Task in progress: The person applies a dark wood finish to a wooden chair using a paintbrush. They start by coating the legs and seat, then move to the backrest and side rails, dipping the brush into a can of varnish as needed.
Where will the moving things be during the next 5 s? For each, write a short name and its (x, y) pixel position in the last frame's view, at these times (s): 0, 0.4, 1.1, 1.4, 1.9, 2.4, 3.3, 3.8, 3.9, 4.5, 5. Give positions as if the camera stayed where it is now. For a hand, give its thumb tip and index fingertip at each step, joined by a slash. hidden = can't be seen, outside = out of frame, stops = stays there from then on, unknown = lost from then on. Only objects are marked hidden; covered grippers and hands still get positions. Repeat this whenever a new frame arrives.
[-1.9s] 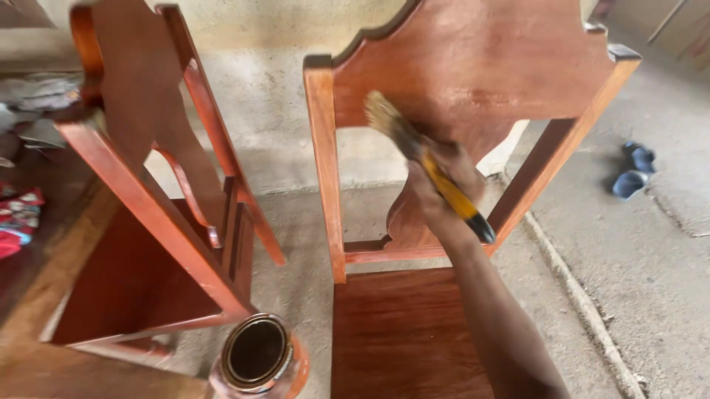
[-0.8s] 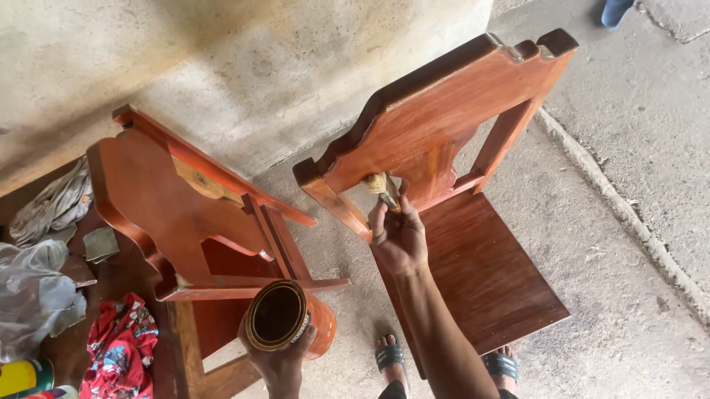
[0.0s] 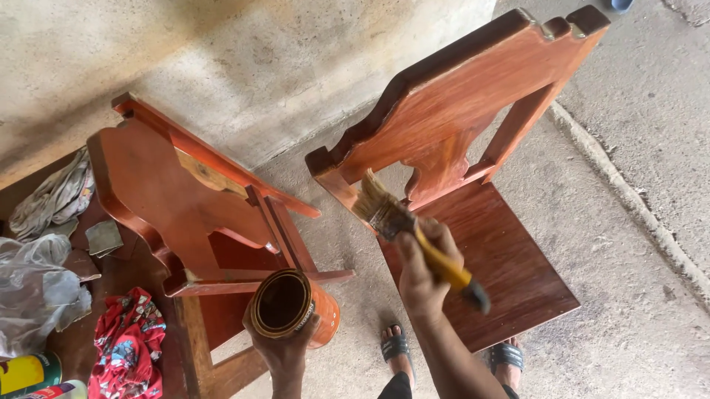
yellow-handled paintbrush: (416, 236) (370, 256) (373, 242) (357, 234) (398, 216) (386, 222) (410, 228) (388, 277) (388, 258) (372, 234) (369, 230)
open orange varnish can: (292, 307) (290, 309) (300, 314) (302, 318) (314, 311) (316, 309) (312, 310) (298, 330) (295, 339) (290, 362) (289, 363)
left hand: (317, 314)/(258, 296) (312, 316)/(255, 297) (325, 324)/(272, 303) (329, 327)/(276, 308) (329, 320)/(281, 301) (330, 318)/(281, 299) (324, 318)/(278, 302) (319, 336)/(267, 330) (316, 344)/(264, 340) (315, 361)/(261, 366) (317, 361)/(259, 369)
right hand: (406, 235)/(409, 225) (362, 241)/(363, 234) (361, 234)/(361, 224) (338, 225)/(342, 214) (395, 210)/(387, 206) (387, 217)/(379, 218) (407, 225)/(401, 227) (379, 272)/(376, 264) (378, 255)/(376, 248) (358, 228)/(365, 225) (353, 226)/(360, 217)

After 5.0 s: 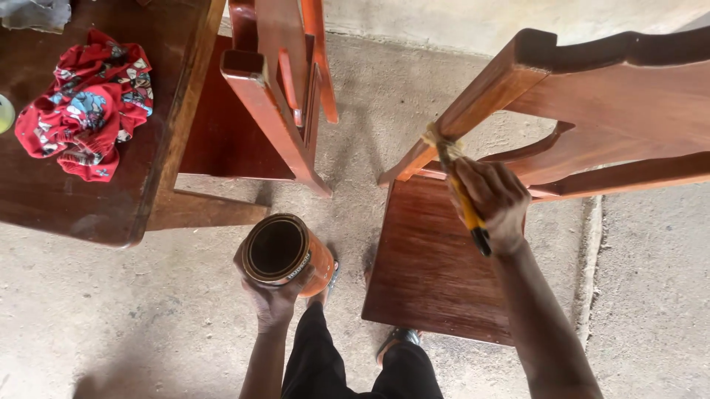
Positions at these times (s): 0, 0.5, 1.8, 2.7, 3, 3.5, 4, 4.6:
yellow-handled paintbrush: (458, 186) (438, 205) (465, 221) (410, 185) (431, 190) (428, 215) (429, 233) (443, 232)
open orange varnish can: (286, 254) (291, 253) (286, 250) (283, 236) (282, 232) (313, 230) (327, 233) (341, 240)
left hand: (314, 267)/(253, 241) (315, 268)/(258, 238) (311, 267)/(259, 233) (308, 258)/(264, 215) (304, 254)/(261, 208) (325, 255)/(294, 203) (338, 256)/(309, 202) (349, 264)/(324, 208)
right hand: (445, 171)/(458, 167) (434, 191)/(442, 187) (452, 200)/(456, 198) (408, 182)/(426, 158) (421, 183)/(435, 166) (434, 207)/(433, 205) (434, 225)/(433, 221) (450, 218)/(450, 221)

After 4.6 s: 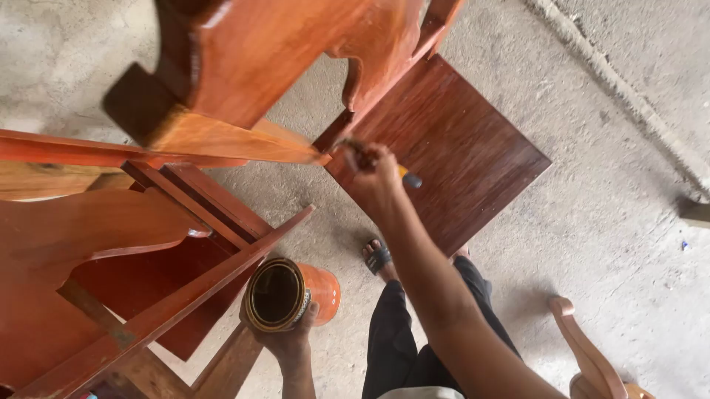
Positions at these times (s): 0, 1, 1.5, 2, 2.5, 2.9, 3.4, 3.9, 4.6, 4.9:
yellow-handled paintbrush: (379, 163) (376, 154) (373, 148) (358, 162) (434, 77) (414, 101) (407, 80) (432, 86) (423, 109) (437, 102)
open orange varnish can: (291, 295) (302, 304) (285, 307) (280, 311) (287, 303) (327, 285) (360, 266) (361, 260) (356, 266) (350, 275)
left hand: (315, 306)/(252, 289) (329, 309)/(259, 294) (315, 312)/(243, 302) (308, 316)/(238, 301) (316, 309)/(244, 297) (355, 290)/(279, 280) (385, 271)/(311, 263) (388, 264)/(312, 259) (381, 272)/(307, 261) (375, 279)/(298, 267)
right hand: (371, 147)/(374, 149) (376, 147)/(375, 148) (371, 132)/(363, 121) (354, 145)/(358, 149) (457, 90)/(438, 71) (407, 97)/(410, 98) (421, 65)/(398, 72) (434, 79)/(422, 82) (412, 102)/(418, 106) (436, 96)/(427, 96)

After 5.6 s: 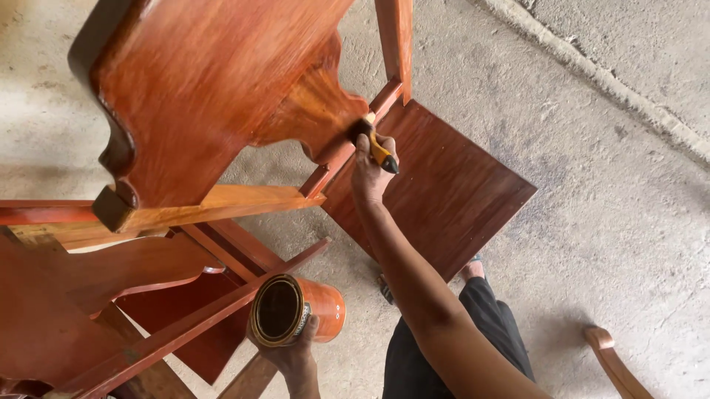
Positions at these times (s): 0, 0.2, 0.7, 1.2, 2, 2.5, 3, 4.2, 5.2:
yellow-handled paintbrush: (375, 144) (380, 143) (383, 136) (363, 160) (356, 170) (366, 178) (352, 163) (374, 95) (394, 86)
open orange varnish can: (295, 310) (291, 311) (289, 314) (283, 313) (275, 321) (275, 319) (273, 319) (268, 322) (304, 302)
left hand: (312, 318)/(258, 307) (310, 317)/(253, 306) (307, 323)/(251, 308) (303, 318)/(243, 308) (292, 326)/(237, 316) (294, 325)/(238, 315) (291, 325)/(230, 318) (292, 321)/(226, 323) (327, 304)/(260, 304)
right hand: (363, 136)/(369, 138) (366, 133)/(367, 135) (386, 135)/(381, 136) (354, 154)/(361, 161) (345, 162)/(353, 166) (361, 171)/(365, 171) (340, 151)/(345, 154) (350, 81)/(359, 80) (397, 80)/(396, 80)

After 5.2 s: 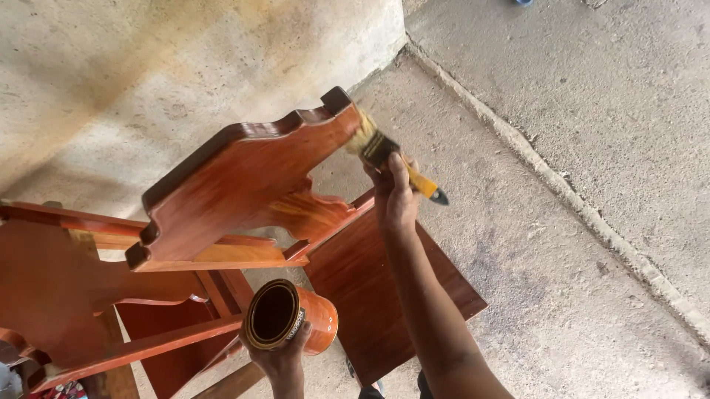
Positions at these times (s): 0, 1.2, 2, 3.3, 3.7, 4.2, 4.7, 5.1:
yellow-handled paintbrush: (395, 162) (420, 182) (429, 180) (428, 179) (396, 179) (407, 172) (396, 195) (405, 203)
open orange varnish can: (288, 317) (297, 344) (319, 337) (321, 341) (317, 343) (317, 347) (321, 362) (321, 354)
left hand: (307, 322)/(253, 309) (314, 347)/(264, 342) (337, 345)/(289, 333) (338, 346)/(294, 335) (336, 350)/(290, 340) (335, 351)/(291, 343) (336, 368)/(294, 354) (338, 360)/(297, 349)
right hand: (397, 158)/(397, 158) (414, 172)/(418, 176) (423, 174)/(427, 178) (429, 175)/(429, 172) (386, 178)/(389, 176) (395, 173)/(399, 175) (386, 190)/(394, 193) (398, 198)/(405, 200)

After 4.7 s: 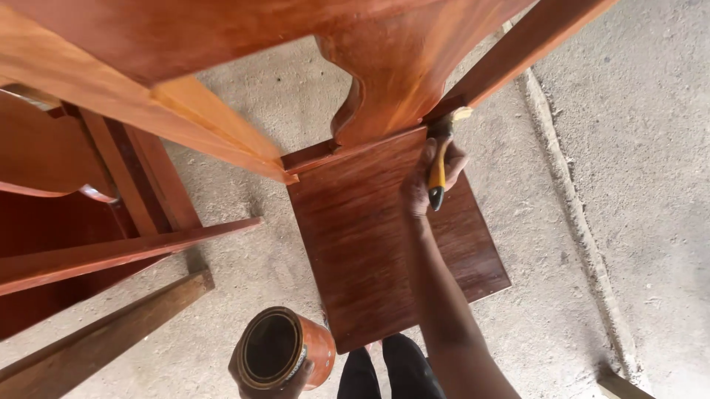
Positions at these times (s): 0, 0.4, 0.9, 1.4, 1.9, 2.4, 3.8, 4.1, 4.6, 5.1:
yellow-handled paintbrush: (442, 153) (448, 167) (418, 166) (444, 143) (455, 143) (338, 172) (411, 160) (336, 172) (324, 185) (508, 165)
open orange varnish can: (284, 349) (285, 337) (282, 348) (274, 359) (276, 354) (282, 351) (279, 344) (269, 342) (267, 345) (294, 331)
left hand: (305, 361)/(244, 331) (308, 350)/(248, 323) (308, 355)/(241, 342) (298, 366)/(236, 350) (302, 360)/(239, 349) (306, 357)/(244, 345) (303, 352)/(240, 338) (293, 352)/(229, 341) (295, 354)/(229, 340) (319, 344)/(253, 324)
right hand: (432, 140)/(439, 149) (442, 157)/(447, 161) (416, 139)/(424, 132) (449, 125)/(454, 119) (449, 122)/(456, 132) (337, 163)/(330, 165) (408, 150)/(411, 150) (327, 167)/(330, 165) (318, 179)/(321, 179) (491, 161)/(497, 160)

